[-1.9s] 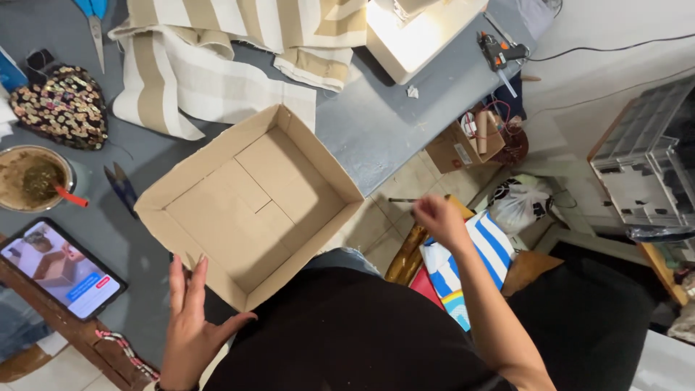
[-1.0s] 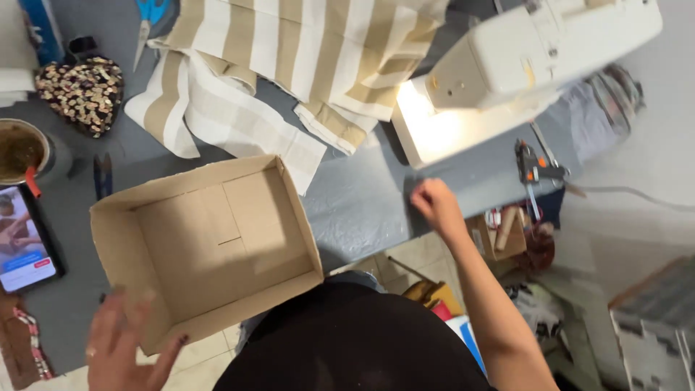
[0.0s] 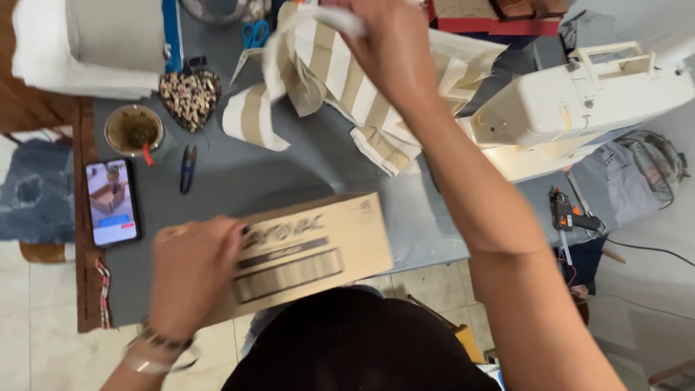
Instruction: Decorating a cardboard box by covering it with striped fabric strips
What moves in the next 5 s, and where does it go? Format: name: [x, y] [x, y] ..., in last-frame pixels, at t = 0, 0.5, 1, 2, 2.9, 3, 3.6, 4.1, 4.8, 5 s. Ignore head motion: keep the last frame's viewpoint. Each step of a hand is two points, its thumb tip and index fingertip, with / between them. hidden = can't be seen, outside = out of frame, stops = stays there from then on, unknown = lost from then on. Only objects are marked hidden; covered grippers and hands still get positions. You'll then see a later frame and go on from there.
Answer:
Rayovac cardboard box: [299, 252] [308, 239] [308, 239] [308, 239] hidden hidden hidden [311, 242] [306, 238] [305, 236]
long white fabric strip with beige stripe: [280, 60] [319, 36] [366, 6] [566, 71] [277, 254] [251, 270] [267, 257] [295, 248] [292, 245] [290, 244]
large beige and white striped fabric: [375, 87] [375, 87] [398, 88] [293, 149] stops
left hand: [238, 230]/[237, 241] [282, 124]/[213, 44] [342, 88]/[328, 88] [309, 97]/[296, 18] unknown

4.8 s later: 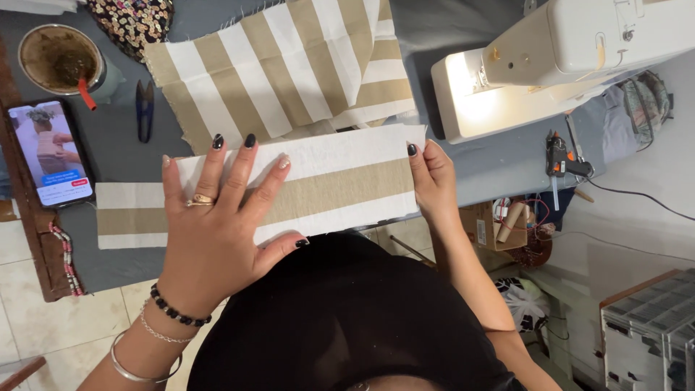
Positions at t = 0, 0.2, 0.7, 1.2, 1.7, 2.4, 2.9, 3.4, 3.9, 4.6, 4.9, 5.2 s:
Rayovac cardboard box: [295, 190] [294, 188] [293, 188] [303, 209] [309, 192] [310, 207] [321, 233] [346, 270] [346, 270] hidden hidden hidden
long white fabric strip with beige stripe: [277, 195] [274, 194] [275, 194] [278, 238] [285, 224] [281, 209] [290, 232] [297, 161] [281, 237] [275, 242] [273, 245] [297, 237]
left hand: [304, 234]/[283, 164] [308, 244]/[281, 164] [305, 247]/[273, 162] [217, 251]/[177, 194] [195, 236]/[176, 170] [201, 200]/[179, 158] [207, 233]/[200, 199] [150, 187]/[151, 184] [177, 226]/[165, 231] [181, 230]/[181, 216] [172, 235]/[167, 212] [248, 258]/[253, 211]
right hand: [413, 148]/[406, 162] [410, 146]/[403, 159] [410, 147]/[399, 146] [422, 175]/[408, 157] [432, 142]/[421, 111] [416, 143]/[395, 138] [425, 156]/[415, 137] [497, 50]/[486, 27] [457, 170]/[456, 147] [428, 197]/[427, 174] [425, 198]/[421, 171] [425, 196]/[418, 168]

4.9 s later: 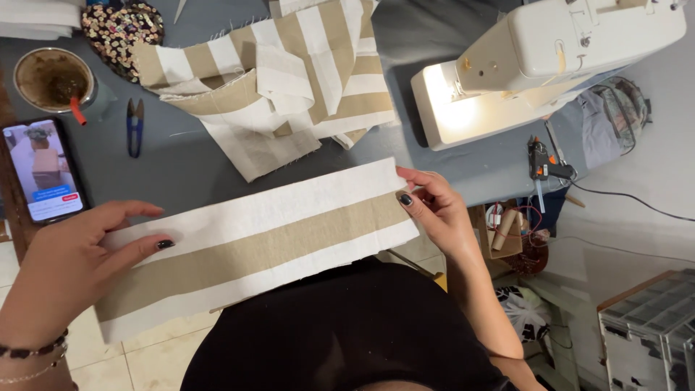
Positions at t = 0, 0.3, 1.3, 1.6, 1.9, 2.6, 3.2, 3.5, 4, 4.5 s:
Rayovac cardboard box: hidden hidden hidden hidden hidden hidden hidden hidden [304, 211] [293, 96]
long white fabric strip with beige stripe: [258, 248] [280, 238] [277, 231] [277, 223] [272, 224] [270, 235] [271, 238] [271, 232] [286, 239] [280, 168]
left hand: [160, 240]/[156, 219] [233, 260]/[236, 213] [317, 268]/[328, 214] [321, 272]/[304, 204] [279, 257]/[250, 193] [270, 283]/[235, 213] [268, 298]/[239, 231] [250, 272]/[223, 222] [245, 297]/[182, 225] [249, 217]/[139, 147]
right hand: [405, 198]/[401, 173] [405, 196]/[398, 170] [401, 202]/[395, 178] [321, 279]/[306, 196] [341, 233]/[345, 168] [357, 254]/[372, 157] [360, 257]/[375, 161] [373, 220]/[390, 157] [412, 198]/[402, 165] [438, 140]/[445, 78]

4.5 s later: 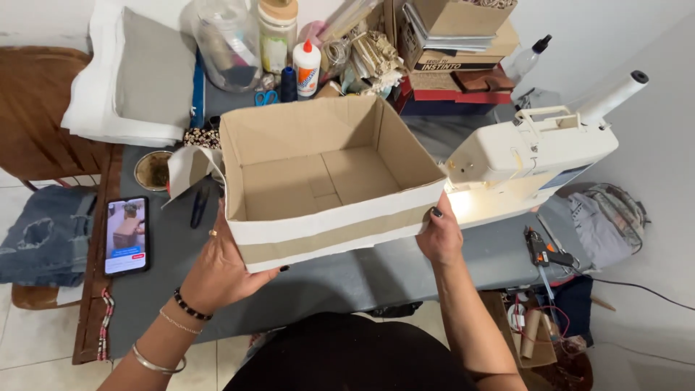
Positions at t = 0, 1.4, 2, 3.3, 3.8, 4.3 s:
Rayovac cardboard box: [326, 179] [329, 300] [350, 295] [431, 262] stops
long white fabric strip with beige stripe: [309, 235] [307, 312] [340, 302] [434, 267] stops
white sewing machine: [527, 163] [527, 163] [527, 163] [510, 161] hidden hidden
left hand: [283, 267]/[225, 204] [256, 312]/[235, 257] [315, 297]/[286, 248] [450, 149]/[471, 130] unknown
right hand: [432, 215]/[433, 172] [414, 271]/[403, 248] [461, 276]/[446, 252] [629, 260]/[623, 246] [630, 289]/[617, 285] [607, 267]/[593, 263]

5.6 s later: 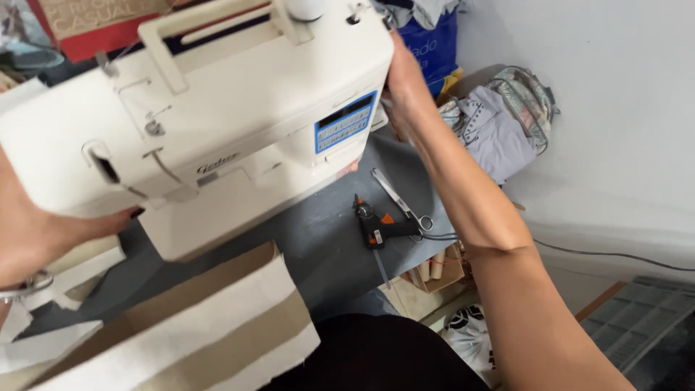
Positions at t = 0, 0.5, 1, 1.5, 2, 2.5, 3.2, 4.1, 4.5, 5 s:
Rayovac cardboard box: [190, 326] [190, 326] [190, 326] [201, 322] [203, 326] [257, 278] [305, 270] [314, 274] [308, 265] [305, 269]
long white fabric strip with beige stripe: [206, 348] [206, 348] [206, 348] [204, 338] [197, 341] [240, 301] [273, 304] [164, 303] stops
white sewing machine: [206, 125] [181, 74] [172, 56] [217, 128] stops
black and orange glue gun: [377, 226] [377, 226] [377, 226] [377, 226] [377, 226] [384, 220] hidden hidden hidden [416, 211]
silver metal scissors: [404, 204] [404, 204] [404, 204] [388, 184] [370, 168] [372, 187] stops
left hand: [130, 214]/[94, 99] [109, 156]/[77, 56] [91, 151]/[96, 107] outside/[161, 320] outside/[173, 317] [267, 351]/[259, 269] [281, 374]/[274, 333] outside/[176, 301] [248, 373]/[170, 287] [257, 373]/[181, 292]
right hand: [377, 37]/[374, 79] outside/[359, 26] outside/[347, 12] [401, 200]/[396, 171] [390, 179]/[385, 171] [408, 234]/[390, 209] [414, 237]/[414, 236] [372, 264]/[369, 200] [402, 218]/[392, 177] [410, 220]/[410, 199]

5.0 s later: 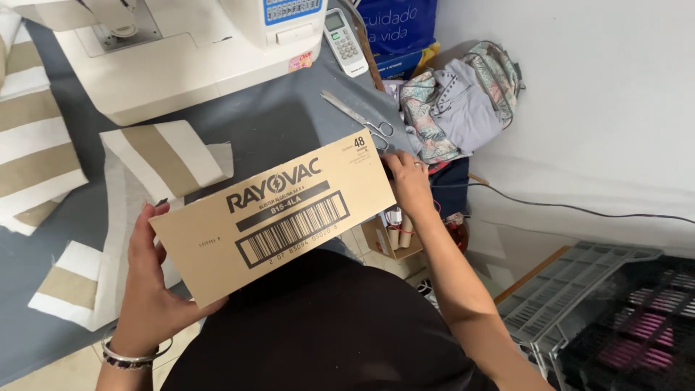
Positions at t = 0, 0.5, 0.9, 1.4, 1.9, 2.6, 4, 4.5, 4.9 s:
Rayovac cardboard box: [277, 217] [292, 221] [320, 213] [331, 227] [331, 229] [328, 227] [318, 239] stops
long white fabric strip with beige stripe: [130, 201] [130, 201] [130, 201] [130, 201] [130, 201] [130, 201] [130, 201] [111, 198] [121, 296]
black and orange glue gun: [389, 168] [479, 149] [445, 187] [416, 223] [422, 222] [424, 212] [337, 153] [337, 153] hidden
left hand: [226, 298]/[148, 208] [248, 303]/[169, 214] [282, 293]/[200, 215] [302, 290]/[244, 237] [297, 291]/[244, 242] [293, 288]/[238, 235] [159, 262]/[122, 232] [98, 148]/outside [15, 335]/outside
right hand: [383, 176]/[384, 156] [459, 170]/[449, 176] [442, 207]/[427, 195] [420, 239]/[403, 233] [426, 236]/[411, 237] [429, 227]/[415, 230] [467, 128]/[464, 120] [356, 194]/[341, 167] [134, 279]/[91, 161]

